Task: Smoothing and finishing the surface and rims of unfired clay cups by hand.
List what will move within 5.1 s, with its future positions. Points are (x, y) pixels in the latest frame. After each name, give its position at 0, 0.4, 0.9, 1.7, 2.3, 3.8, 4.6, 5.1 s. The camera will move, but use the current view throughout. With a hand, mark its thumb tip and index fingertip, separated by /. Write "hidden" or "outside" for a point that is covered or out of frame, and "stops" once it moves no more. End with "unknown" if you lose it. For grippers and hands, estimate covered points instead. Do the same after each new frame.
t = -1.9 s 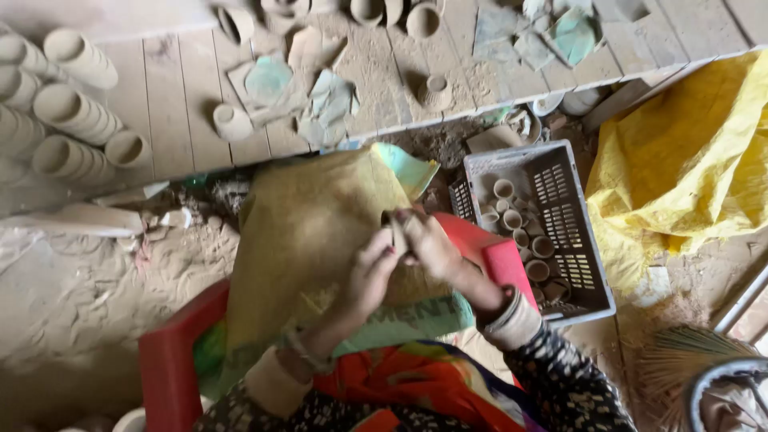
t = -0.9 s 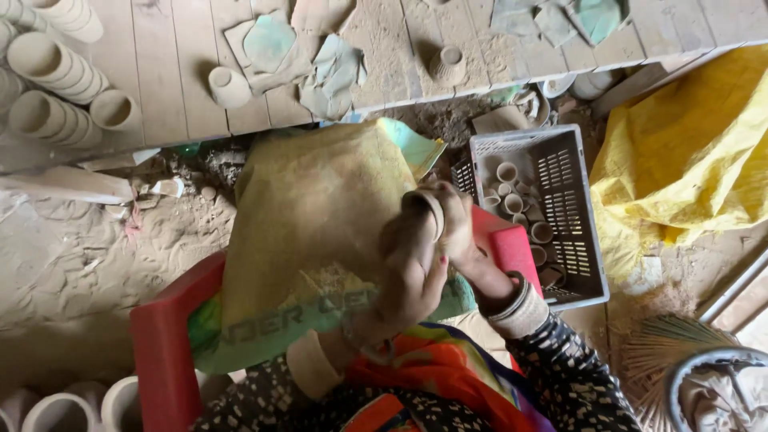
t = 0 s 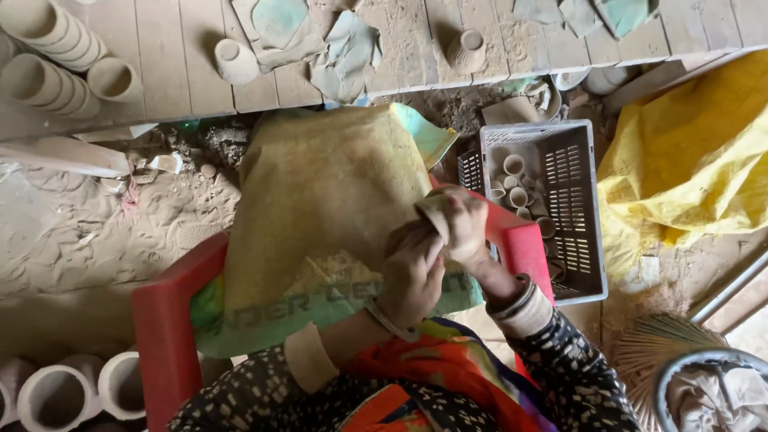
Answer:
small ribbed clay cup: (436, 220) (415, 198) (423, 236) (457, 207) (421, 208) (397, 259) (397, 252) (398, 248)
brown sandpaper piece: (408, 236) (392, 216) (381, 206) (355, 213) (363, 222) (378, 215) (385, 252) (378, 203)
left hand: (441, 254)/(446, 232) (421, 230)/(428, 195) (386, 242)/(414, 231) (348, 224)/(345, 184) (395, 249)/(398, 207) (411, 227)/(403, 189) (388, 198)/(386, 167) (399, 215)/(404, 185)
right hand: (427, 219)/(425, 197) (439, 182)/(419, 207) (428, 204)/(409, 205) (472, 170)/(431, 200) (445, 176)/(409, 193) (410, 244)/(399, 210) (397, 243)/(393, 229) (394, 236)/(393, 218)

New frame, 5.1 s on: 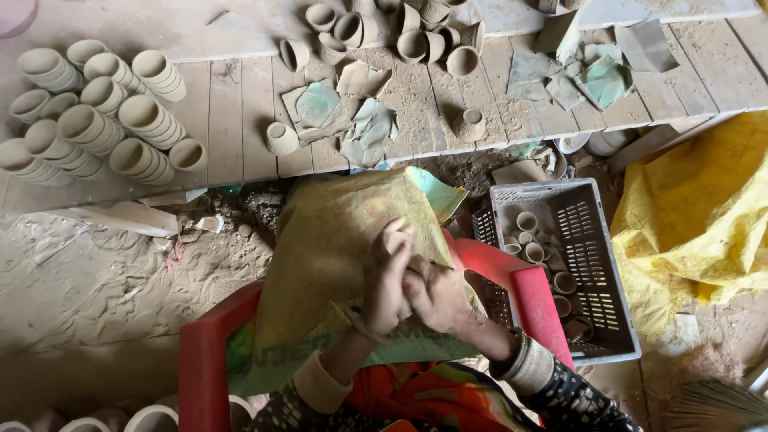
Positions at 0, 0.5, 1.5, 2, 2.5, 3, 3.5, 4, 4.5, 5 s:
small ribbed clay cup: (412, 288) (410, 296) (394, 261) (413, 242) (446, 249) (436, 242) (444, 239) (432, 253) (427, 255) (422, 258)
brown sandpaper piece: (394, 248) (405, 254) (384, 259) (361, 250) (353, 263) (379, 247) (423, 270) (385, 237) (398, 253) (359, 241)
left hand: (412, 257)/(416, 233) (395, 248)/(408, 228) (373, 242)/(382, 221) (343, 242)/(356, 213) (331, 245)/(347, 226) (408, 270)/(406, 234) (419, 279)/(423, 245) (432, 269)/(423, 224) (433, 279)/(427, 236) (346, 240)/(353, 200)
right hand: (408, 277)/(407, 262) (406, 304)/(403, 291) (395, 287)/(388, 248) (412, 259)/(412, 228) (457, 222)/(422, 235) (458, 218)/(429, 218) (464, 224)/(436, 222) (430, 251)/(406, 237) (420, 269)/(412, 249) (442, 233)/(413, 234)

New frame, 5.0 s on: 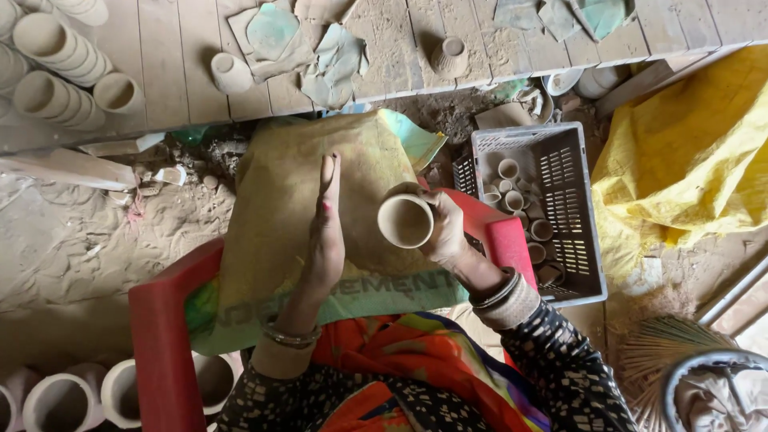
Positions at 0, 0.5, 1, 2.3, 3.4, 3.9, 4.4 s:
small ribbed clay cup: (406, 221) (414, 216) (438, 226) (425, 216) (416, 230) (431, 217) (424, 224)
brown sandpaper piece: (335, 204) (365, 201) (384, 215) (397, 238) (382, 223) (396, 218) (371, 206)
left hand: (318, 205)/(327, 157) (389, 231)/(385, 177) (439, 252)/(429, 201) (424, 251)/(428, 232) (422, 259)/(426, 243) (442, 247)/(443, 227) (403, 238)/(419, 219)
right hand: (427, 193)/(396, 195) (432, 194)/(411, 193) (412, 207)/(403, 194) (423, 203)/(411, 198) (422, 206)/(409, 195) (439, 205)/(433, 194) (434, 187)/(417, 211)

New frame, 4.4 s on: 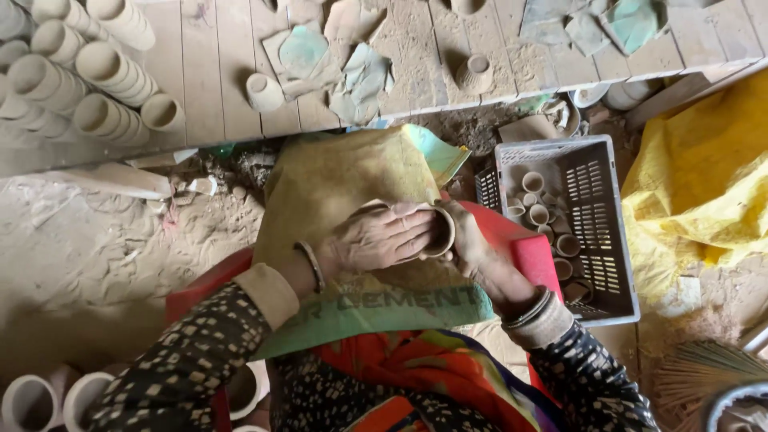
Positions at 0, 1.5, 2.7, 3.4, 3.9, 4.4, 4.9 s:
small ribbed clay cup: (437, 232) (520, 148) (434, 235) (431, 215) (423, 221) (429, 229) (433, 227)
brown sandpaper piece: (384, 214) (313, 202) (391, 244) (392, 240) (390, 241) (392, 240) (379, 219)
left hand: (416, 245)/(432, 227) (333, 197)/(338, 170) (367, 234)/(396, 191) (385, 244)/(383, 206) (361, 224)/(389, 190) (369, 221)/(405, 193) (414, 210)/(404, 165)
right hand: (447, 195)/(430, 219) (494, 186)/(517, 145) (428, 252)/(464, 207) (425, 257)/(426, 236) (426, 253)/(425, 220) (430, 262)/(428, 236) (435, 255)/(437, 252)

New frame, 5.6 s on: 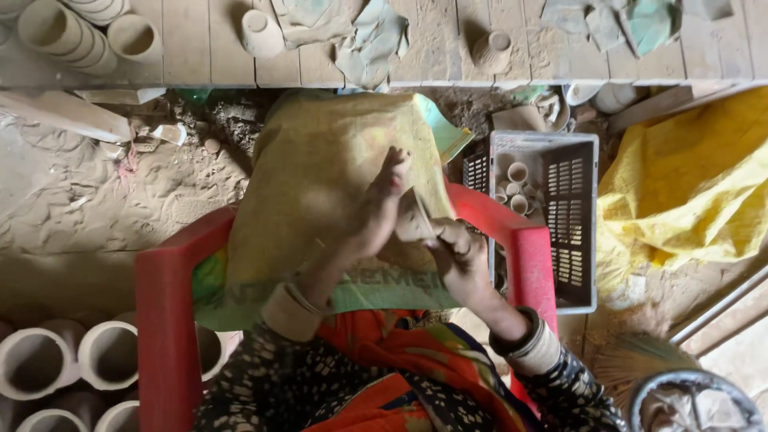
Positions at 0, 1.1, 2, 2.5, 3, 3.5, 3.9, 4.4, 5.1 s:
small ribbed clay cup: (414, 218) hidden (469, 235) (470, 247) (494, 237) (430, 227) (442, 223) (420, 226) (445, 234)
brown sandpaper piece: (390, 198) (433, 214) (413, 219) (434, 200) (400, 220) (378, 211) (381, 220) (382, 208) (382, 216)
left hand: (397, 188)/(396, 154) (468, 209)/(465, 156) (469, 284)/(472, 230) (475, 253)/(487, 207) (400, 244)/(414, 197) (413, 237)/(425, 200) (438, 246)/(433, 201) (410, 213)/(413, 217) (435, 239)/(427, 190)
right hand: (433, 238)/(430, 229) (462, 216)/(476, 197) (482, 196)/(455, 206) (489, 209)/(462, 200) (534, 196)/(507, 219) (429, 253)/(427, 230) (436, 239)/(434, 223) (422, 253)/(415, 233) (430, 254)/(429, 247)

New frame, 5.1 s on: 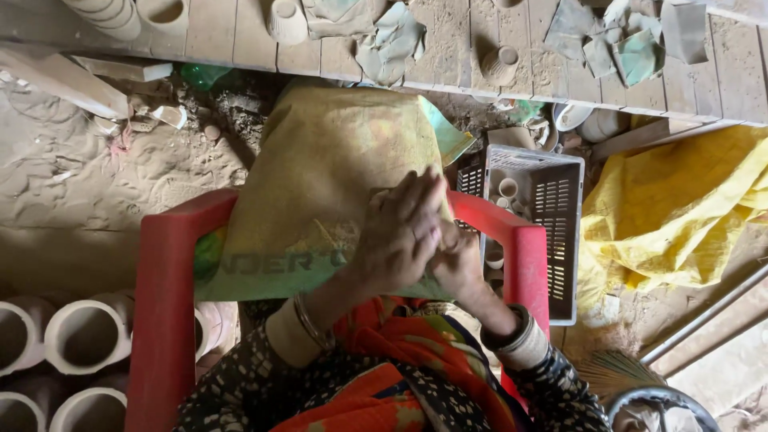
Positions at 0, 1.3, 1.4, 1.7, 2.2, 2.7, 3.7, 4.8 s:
small ribbed clay cup: (444, 232) (426, 213) (436, 227) (431, 221) (423, 212) (419, 231) hidden (398, 240)
brown sandpaper piece: (390, 204) (392, 211) (396, 210) (405, 206) (401, 208) (373, 187) (404, 208) (397, 210)
left hand: (439, 230)/(435, 183) (383, 215)/(402, 167) (440, 249)/(434, 198) (453, 231)/(446, 181) (390, 178)/(422, 160) (420, 193)/(425, 150) (433, 257)/(441, 206) (377, 195)/(410, 192)
right hand: (428, 250)/(428, 243) (426, 248)/(427, 226) (422, 248)/(421, 233) (435, 237)/(435, 230) (424, 247)/(424, 231) (413, 258)/(414, 250) (423, 251)/(418, 247) (407, 267)/(401, 250)

